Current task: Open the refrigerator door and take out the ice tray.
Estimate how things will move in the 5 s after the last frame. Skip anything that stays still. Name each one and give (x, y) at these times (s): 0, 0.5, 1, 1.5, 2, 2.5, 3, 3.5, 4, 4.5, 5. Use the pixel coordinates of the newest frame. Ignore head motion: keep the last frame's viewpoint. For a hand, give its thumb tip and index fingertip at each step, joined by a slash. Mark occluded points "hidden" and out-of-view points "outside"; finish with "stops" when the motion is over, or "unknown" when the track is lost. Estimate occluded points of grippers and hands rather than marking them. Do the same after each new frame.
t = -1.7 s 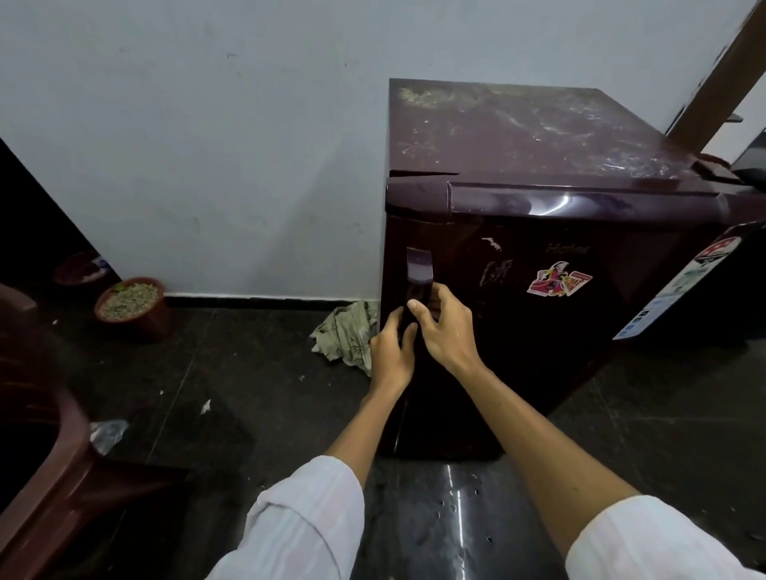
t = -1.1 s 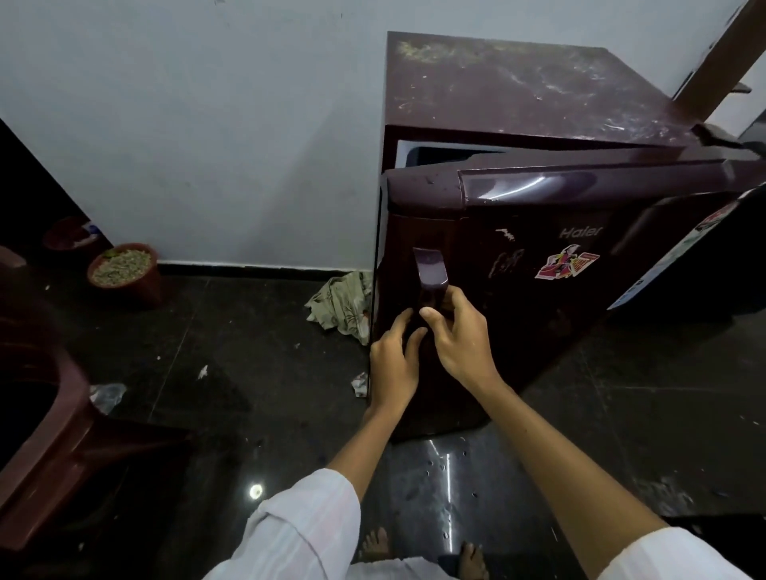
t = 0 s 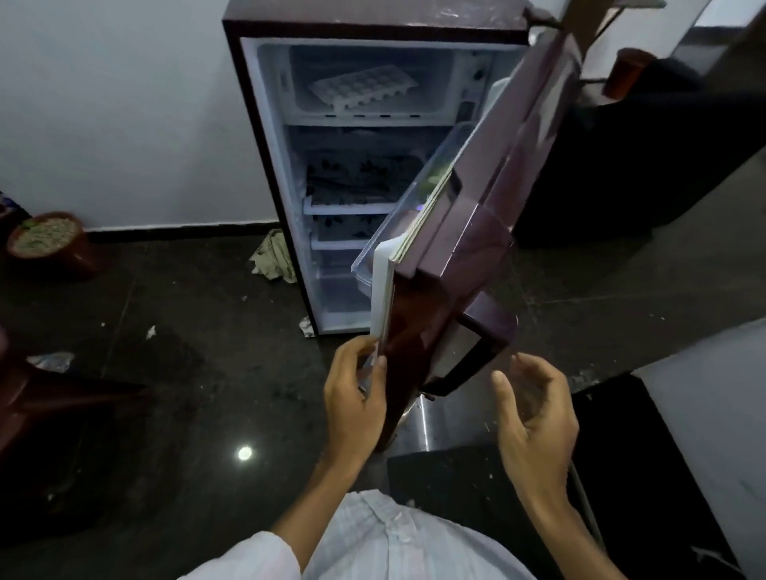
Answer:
maroon refrigerator door: (461, 233) (512, 264) (540, 276) (571, 288) stops
white plastic ice tray: (363, 87) (363, 87) (363, 87) (363, 87) (363, 87) (363, 87) (363, 87) (361, 88) (358, 94) (366, 116) (379, 191)
left hand: (378, 358)/(377, 340) (485, 402)/(492, 387) (558, 431)/(576, 397) (517, 400)/(527, 360) (407, 311)/(398, 274) (357, 208)/(348, 177) (345, 118)/(335, 105) (327, 92)/(330, 102) (317, 106)/(316, 101) (316, 128)/(311, 115) (312, 175)/(315, 170)
right hand: (498, 378)/(514, 358) (524, 429)/(565, 408) (605, 413)/(689, 408) (555, 416)/(580, 394) (421, 330)/(446, 296) (370, 223)/(398, 189) (382, 123)/(401, 96) (392, 72)/(409, 58) (397, 72)/(405, 79) (418, 112)/(414, 111) (430, 195)/(430, 193)

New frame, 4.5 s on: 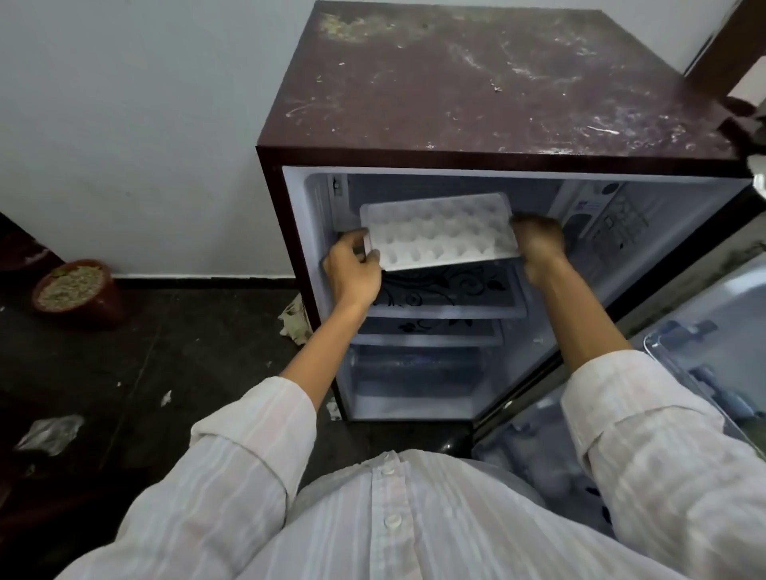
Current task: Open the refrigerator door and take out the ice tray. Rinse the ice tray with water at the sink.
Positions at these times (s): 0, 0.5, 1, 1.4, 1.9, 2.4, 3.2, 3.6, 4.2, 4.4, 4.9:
white plastic ice tray: (439, 231) (452, 341) (521, 499) outside outside hidden hidden hidden hidden hidden hidden
left hand: (372, 252)/(366, 231) (361, 319)/(366, 308) (438, 427)/(446, 417) outside outside unknown
right hand: (511, 227)/(506, 226) (529, 358)/(526, 349) outside/(623, 569) outside unknown

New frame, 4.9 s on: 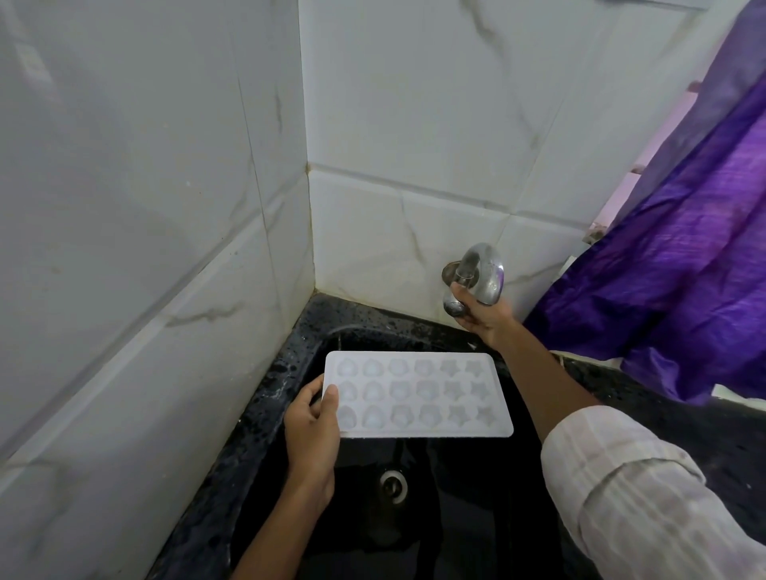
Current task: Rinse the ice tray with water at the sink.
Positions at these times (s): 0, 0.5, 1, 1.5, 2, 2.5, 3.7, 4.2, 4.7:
white plastic ice tray: (416, 393) (417, 390) (415, 389) (408, 386) (400, 383) (408, 389) (414, 383) (403, 381) (403, 379)
left hand: (332, 386)/(332, 373) (334, 383)/(332, 371) (333, 381)/(330, 369) (323, 383)/(322, 370) (317, 385)/(315, 373) (327, 391)/(322, 376) (348, 402)/(339, 390) (339, 408)/(332, 399) (341, 401)/(335, 393)
right hand: (451, 286)/(459, 293) (449, 284)/(458, 292) (448, 285)/(458, 294) (458, 295)/(460, 307) (469, 355)/(465, 339) (461, 368)/(449, 355) (468, 353)/(454, 339) (462, 358)/(464, 347) (462, 360)/(451, 351)

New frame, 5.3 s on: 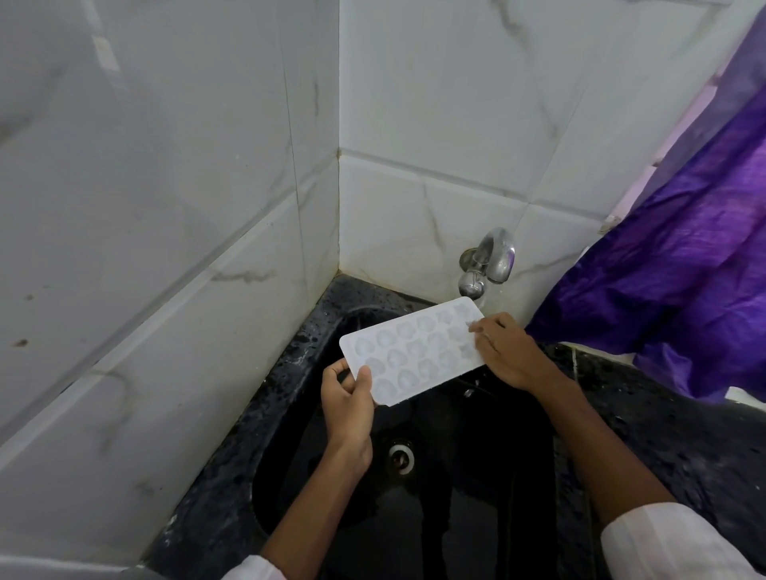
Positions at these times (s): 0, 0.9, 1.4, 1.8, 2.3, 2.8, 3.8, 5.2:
white plastic ice tray: (419, 350) (413, 345) (412, 340) (411, 344) (412, 346) (398, 363) (413, 392) (431, 360)
left hand: (365, 366)/(358, 360) (363, 365)/(355, 357) (361, 360)/(354, 353) (361, 365)/(353, 358) (360, 369)/(351, 361) (337, 377)/(332, 369) (350, 390)/(352, 382) (368, 362)/(372, 358)
right hand: (478, 334)/(468, 329) (472, 329)/(466, 323) (468, 338)/(468, 333) (466, 339)/(469, 332) (468, 341)/(470, 333) (460, 360)/(468, 344) (480, 402)/(477, 391) (467, 346)/(458, 333)

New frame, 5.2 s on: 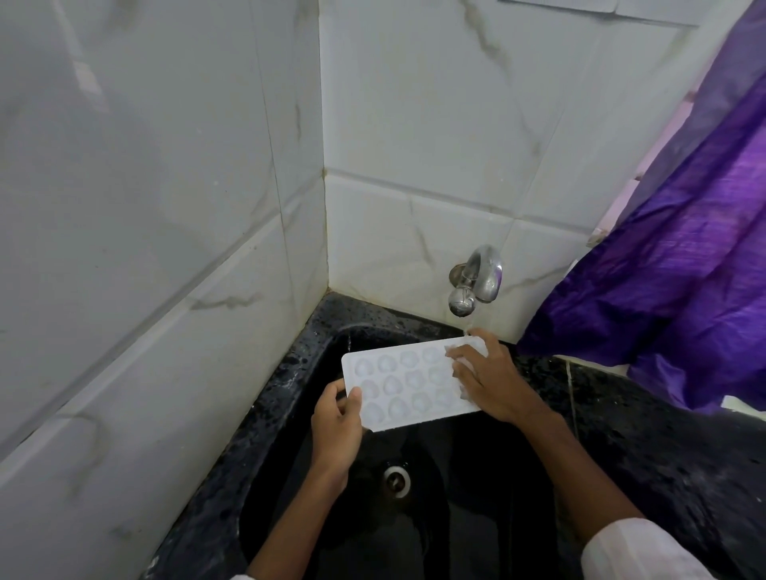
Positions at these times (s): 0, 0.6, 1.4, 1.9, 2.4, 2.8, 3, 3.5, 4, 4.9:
white plastic ice tray: (423, 381) (425, 379) (424, 373) (425, 361) (423, 361) (424, 362) (425, 364) (425, 366) (421, 358) (413, 359)
left hand: (357, 386)/(362, 382) (362, 381)/(365, 376) (359, 375)/(363, 373) (360, 365)/(366, 364) (359, 367)/(363, 365) (359, 369)/(363, 365) (357, 371)/(361, 366) (362, 375)/(364, 369) (360, 365)/(364, 361) (352, 375)/(354, 371)
right hand: (459, 365)/(449, 352) (460, 363)/(452, 349) (463, 360)/(472, 343) (452, 361)/(453, 353) (447, 365)/(450, 351) (446, 367)/(451, 354) (449, 368)/(452, 361) (453, 363)/(455, 361) (452, 372)/(472, 353) (443, 385)/(450, 361)

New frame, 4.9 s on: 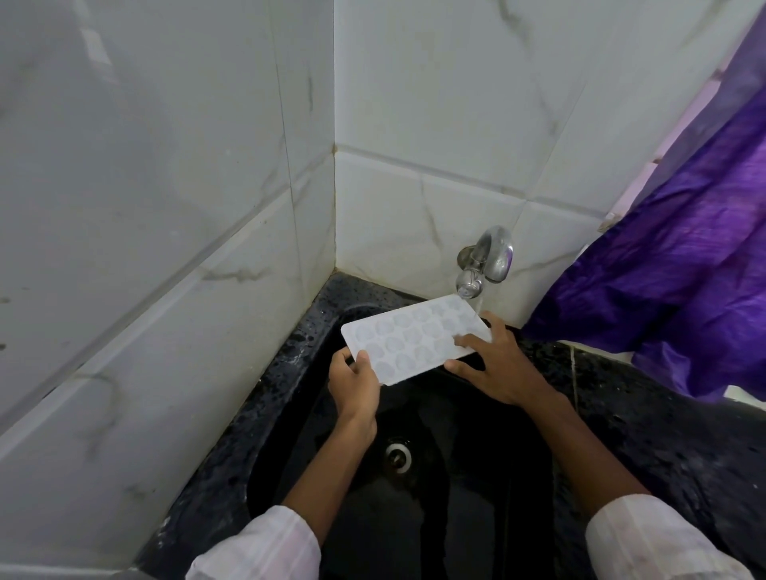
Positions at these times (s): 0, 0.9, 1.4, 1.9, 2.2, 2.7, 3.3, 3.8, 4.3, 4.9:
white plastic ice tray: (419, 338) (417, 345) (406, 382) (410, 412) (425, 395) (439, 414) (451, 378) (445, 359) stops
left hand: (358, 352)/(360, 349) (354, 357)/(357, 354) (341, 384)/(345, 379) (334, 412)/(342, 404) (332, 402)/(343, 384) (348, 423)/(357, 411) (381, 367)/(388, 362) (383, 354)/(391, 353) stops
right hand: (449, 364)/(455, 341) (447, 384)/(456, 348) (460, 379)/(480, 358) (467, 419)/(475, 428) (498, 403)/(490, 392) (520, 425)/(514, 410) (516, 371)/(514, 369) (477, 350)/(466, 340) (469, 349)/(461, 346) (467, 350)/(459, 344)

